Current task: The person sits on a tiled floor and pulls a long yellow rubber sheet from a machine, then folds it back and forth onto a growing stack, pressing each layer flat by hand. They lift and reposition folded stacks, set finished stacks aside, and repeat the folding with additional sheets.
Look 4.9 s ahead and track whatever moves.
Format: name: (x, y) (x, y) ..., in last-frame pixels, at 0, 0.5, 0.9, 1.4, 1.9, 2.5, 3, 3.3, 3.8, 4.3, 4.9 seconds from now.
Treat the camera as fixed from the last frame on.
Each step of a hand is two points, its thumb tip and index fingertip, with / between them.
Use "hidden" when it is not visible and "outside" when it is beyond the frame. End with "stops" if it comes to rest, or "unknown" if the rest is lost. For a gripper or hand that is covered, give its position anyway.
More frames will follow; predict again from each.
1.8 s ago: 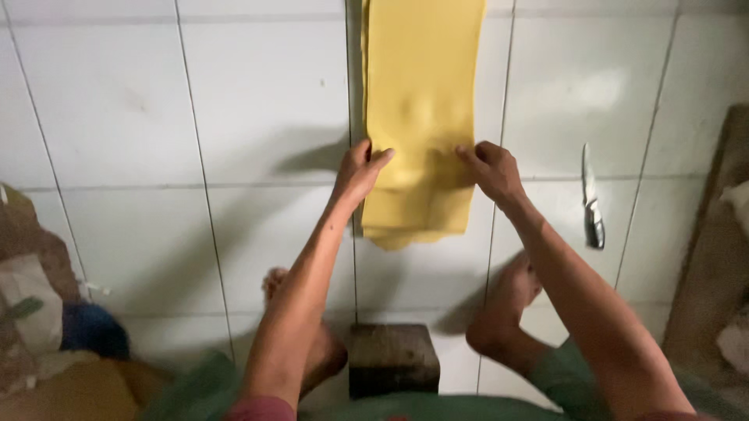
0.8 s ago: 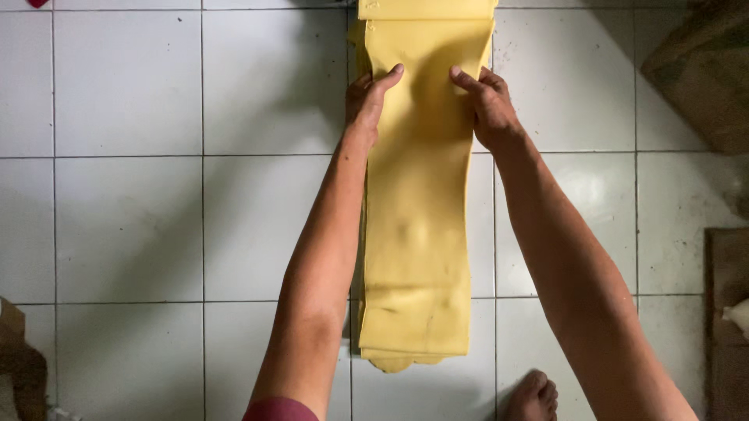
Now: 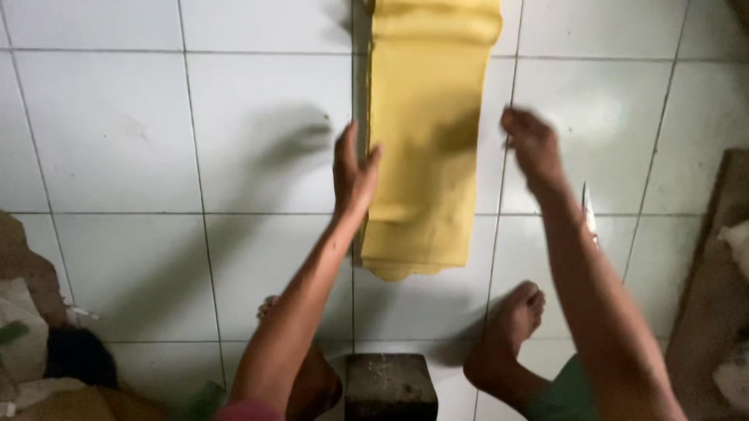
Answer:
long yellow sheet: (424, 134) (422, 145) (422, 153) (421, 164) (422, 165) (422, 171) (419, 156) (423, 123) (429, 92) (428, 93) (433, 78)
left hand: (381, 144)/(355, 123) (400, 196)/(372, 189) (396, 220)/(394, 202) (386, 231)/(388, 222) (390, 229)/(389, 220) (387, 244)/(370, 221) (409, 293)/(419, 253) (408, 252)/(412, 227) outside outside/(387, 1) (410, 63)/(423, 60)
right hand: (504, 118)/(505, 109) (455, 185)/(464, 177) (450, 218)/(449, 211) (448, 238)/(446, 225) (450, 227)/(450, 223) (454, 235)/(474, 217) (427, 294)/(424, 248) (443, 249)/(438, 228) outside outside (495, 46)/(468, 49)

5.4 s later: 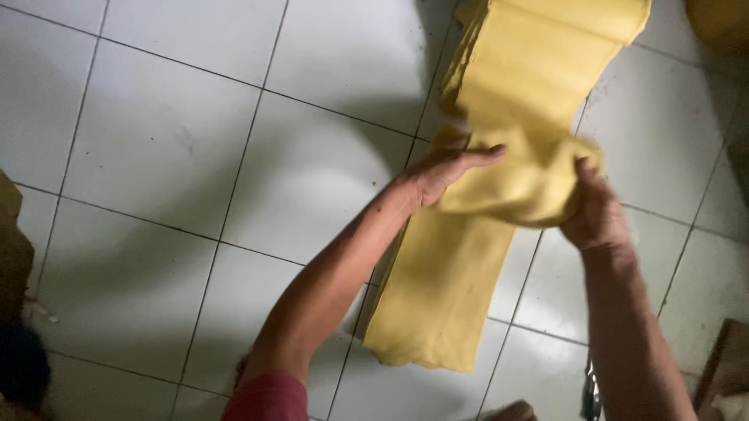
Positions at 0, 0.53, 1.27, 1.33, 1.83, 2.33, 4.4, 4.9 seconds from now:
long yellow sheet: (497, 170) (502, 170) (500, 146) (498, 149) (512, 161) (503, 165) (533, 160) (513, 163)
left hand: (499, 152)/(492, 142) (475, 185)/(487, 186) unknown
right hand: (587, 164)/(558, 151) (594, 185)/(538, 180) (665, 47)/(645, 15) (655, 76)/(633, 47) (546, 199)/(535, 189) (527, 202)/(516, 200) (615, 26)/(635, 22) (567, 177)/(560, 171)

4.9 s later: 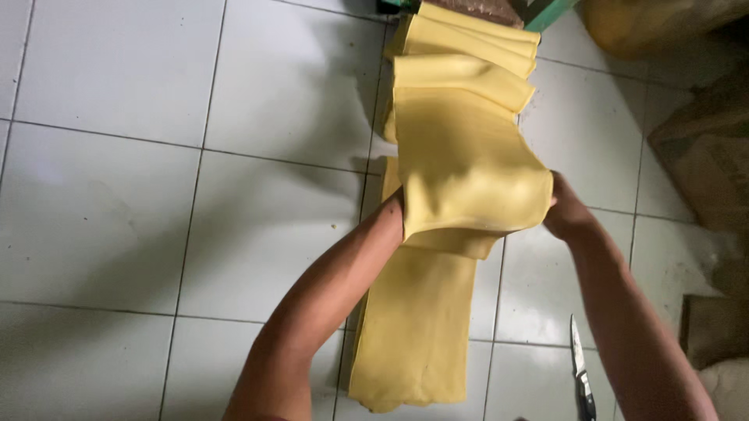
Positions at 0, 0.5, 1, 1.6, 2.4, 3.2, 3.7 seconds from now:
long yellow sheet: (462, 181) (500, 214) (449, 249) (446, 247) (416, 281) (417, 279) (421, 251)
left hand: (476, 152)/(489, 151) (461, 310)/(485, 309) (473, 335)/(509, 330) (407, 349)/(426, 347) (357, 318)/(376, 315) (367, 308)/(360, 305) (419, 225)/(377, 196)
right hand: (514, 187)/(507, 182) (556, 281)/(544, 260) (469, 345)/(456, 316) (455, 306)/(444, 271) (474, 334)/(447, 332) (450, 321)/(452, 317) (443, 216)/(478, 199)

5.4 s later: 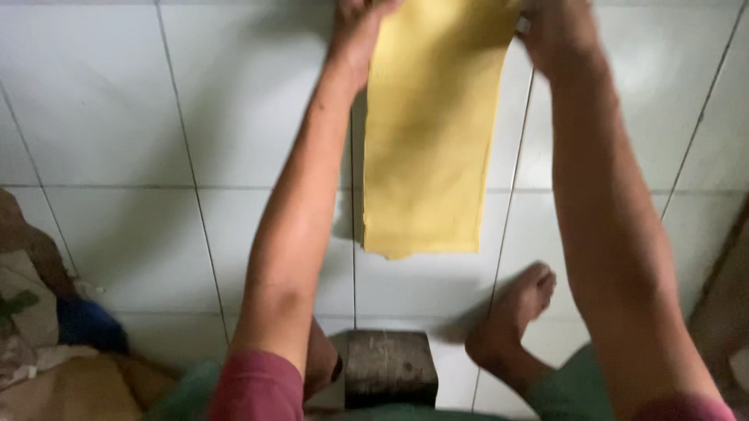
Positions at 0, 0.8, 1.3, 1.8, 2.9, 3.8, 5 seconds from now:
long yellow sheet: (431, 117) (437, 76) stops
left hand: (402, 9)/outside (290, 87)/(277, 72) (268, 145)/(250, 138) (271, 142)/(253, 135) (282, 159)/(246, 144) (416, 203)/(411, 169) outside
right hand: outside (466, 153)/(476, 123) (397, 254)/(387, 226) (391, 239)/(384, 211) (384, 258)/(397, 213) (421, 224)/(450, 180) (499, 1)/outside

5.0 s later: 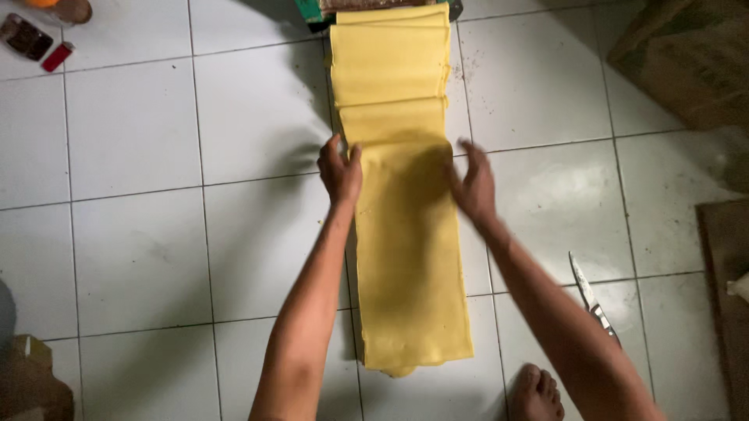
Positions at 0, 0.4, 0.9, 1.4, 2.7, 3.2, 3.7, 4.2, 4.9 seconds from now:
long yellow sheet: (404, 187) (405, 185) (404, 177) (403, 179) (401, 139) (419, 170) (416, 158) (424, 168) (426, 170)
left hand: (362, 144)/(346, 140) (365, 118)/(349, 133) (353, 135)/(367, 138) (373, 167)/(386, 160) outside (406, 151)/(402, 145) (381, 91)/(393, 91) (403, 166)/(405, 155) (425, 208)/(420, 220)
right hand: (443, 164)/(459, 145) (427, 121)/(443, 127) (444, 128)/(425, 142) (446, 160)/(435, 162) outside (450, 151)/(438, 146) (444, 101)/(435, 98) (455, 164)/(441, 159) (471, 194)/(461, 184)

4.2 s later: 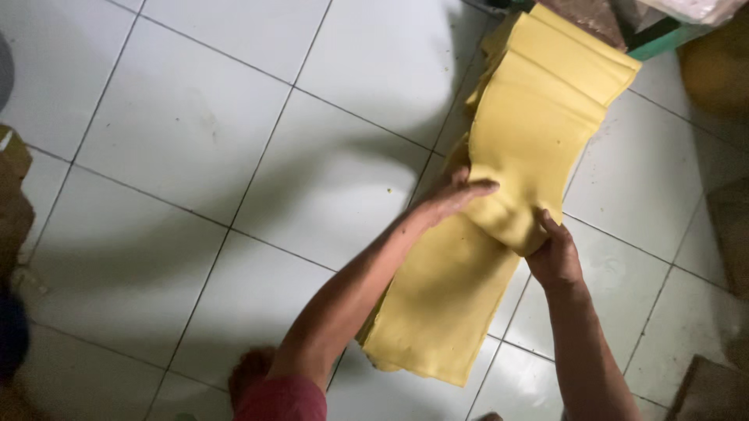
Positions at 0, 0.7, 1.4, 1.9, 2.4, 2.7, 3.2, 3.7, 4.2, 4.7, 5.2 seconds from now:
long yellow sheet: (513, 199) (513, 202) (505, 206) (490, 205) (497, 204) (493, 208) (505, 205) (500, 219) (498, 217) (534, 233) (470, 262)
left hand: (496, 186)/(493, 174) (492, 235)/(473, 241) (481, 238)/(470, 239) (475, 124)/(453, 111) (497, 118)/(512, 143) (495, 218)/(500, 234) (516, 235)/(527, 244) (443, 311)/(455, 311) (484, 302)/(499, 299) (461, 339)/(478, 331) (425, 344)/(439, 326)
right hand: (547, 214)/(529, 199) (545, 248)/(531, 231) (529, 259)/(518, 250) (580, 186)/(578, 185) (576, 165)/(557, 162) (564, 221)/(540, 212) (535, 192)/(512, 177) (517, 276)/(503, 252) (507, 248)/(485, 229) (581, 276)/(559, 245) (487, 306)/(466, 284)

